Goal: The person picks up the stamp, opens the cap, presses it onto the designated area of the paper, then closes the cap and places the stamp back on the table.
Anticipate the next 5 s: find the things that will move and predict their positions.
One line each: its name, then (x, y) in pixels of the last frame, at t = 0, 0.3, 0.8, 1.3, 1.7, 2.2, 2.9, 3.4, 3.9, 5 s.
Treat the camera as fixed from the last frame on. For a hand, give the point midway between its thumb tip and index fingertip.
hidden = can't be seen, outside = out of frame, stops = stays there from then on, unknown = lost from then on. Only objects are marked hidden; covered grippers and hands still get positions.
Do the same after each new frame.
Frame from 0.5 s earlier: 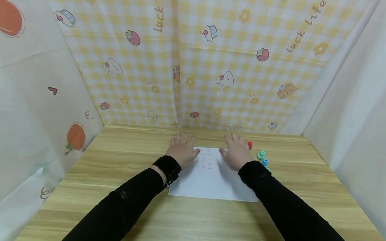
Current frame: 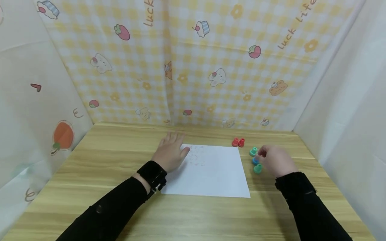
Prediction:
small mint green stamp: (258, 169) (257, 171) (251, 165) (213, 148) (201, 152) (201, 154) (201, 155) (201, 156) (200, 156) (210, 141)
left hand: (184, 141) (184, 141) (187, 143) (197, 147) (202, 152) (200, 157) (200, 158) (198, 158) (197, 158) (190, 149)
right hand: (256, 157) (256, 167) (252, 163) (214, 148) (202, 154) (200, 154) (198, 155) (198, 155) (198, 155) (208, 140)

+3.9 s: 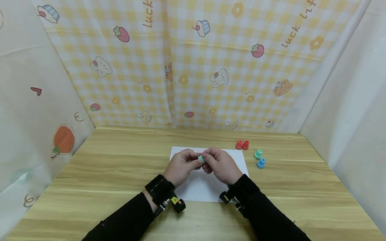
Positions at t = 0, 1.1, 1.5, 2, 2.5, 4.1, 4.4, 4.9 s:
small mint green stamp: (202, 159) (213, 143) (211, 144) (210, 147) stops
left hand: (199, 161) (191, 152) stops
right hand: (200, 158) (211, 142) (209, 143) (208, 147) stops

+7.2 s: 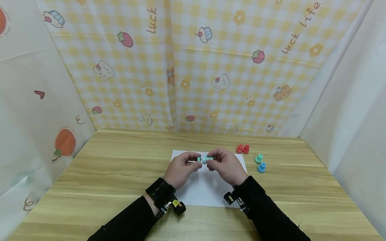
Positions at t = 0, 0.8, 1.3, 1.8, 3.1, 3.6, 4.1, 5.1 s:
small mint green stamp: (206, 160) (205, 161) (205, 162) (204, 163) (240, 163) (256, 164) (255, 161) (213, 144)
left hand: (200, 161) (201, 163) (201, 164) (201, 165) (196, 163) (189, 164) stops
right hand: (205, 161) (202, 164) (202, 164) (202, 165) (238, 162) (254, 163) (252, 159) (210, 142)

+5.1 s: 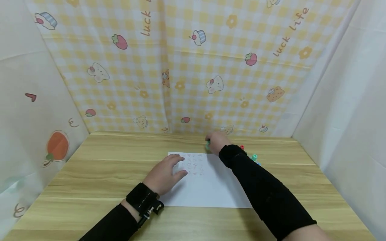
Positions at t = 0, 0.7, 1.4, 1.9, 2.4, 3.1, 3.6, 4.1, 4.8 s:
small mint green stamp: (255, 158) (255, 158) (255, 158) (255, 158) (252, 159) (236, 151) (209, 155) (198, 161) (192, 164)
right hand: (206, 143) (203, 146) (234, 139) (254, 154) (252, 157) (235, 149) (209, 153) (198, 161) (191, 165)

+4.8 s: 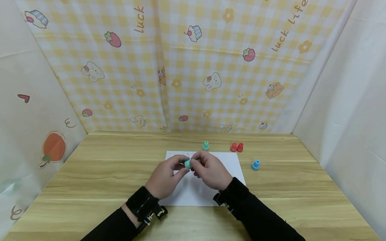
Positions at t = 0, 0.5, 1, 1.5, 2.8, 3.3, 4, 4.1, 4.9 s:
small mint green stamp: (189, 163) (188, 165) (189, 165) (189, 165) (191, 163) (192, 162) (205, 147) (207, 145) (214, 137)
mint green stamp cap: hidden hidden hidden hidden (185, 164) (184, 163) (179, 157) stops
left hand: (188, 166) (188, 167) (186, 170) (186, 170) (186, 168) (185, 167) (179, 160) stops
right hand: (188, 164) (186, 166) (185, 167) (185, 167) (185, 167) (185, 165) (200, 148) (202, 146) (211, 139)

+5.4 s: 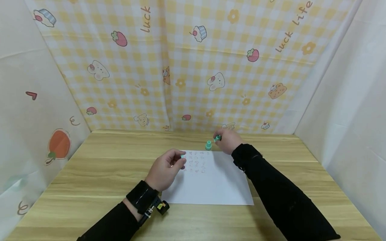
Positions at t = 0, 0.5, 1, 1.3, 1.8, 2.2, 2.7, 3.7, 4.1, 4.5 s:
small mint green stamp: (217, 139) (210, 146) (208, 151) (208, 152) (207, 154) (207, 154) (208, 155) (207, 156) (207, 155) (215, 142)
right hand: (213, 141) (207, 149) (206, 153) (205, 154) (205, 156) (205, 157) (206, 157) (206, 156) (206, 156) (213, 144)

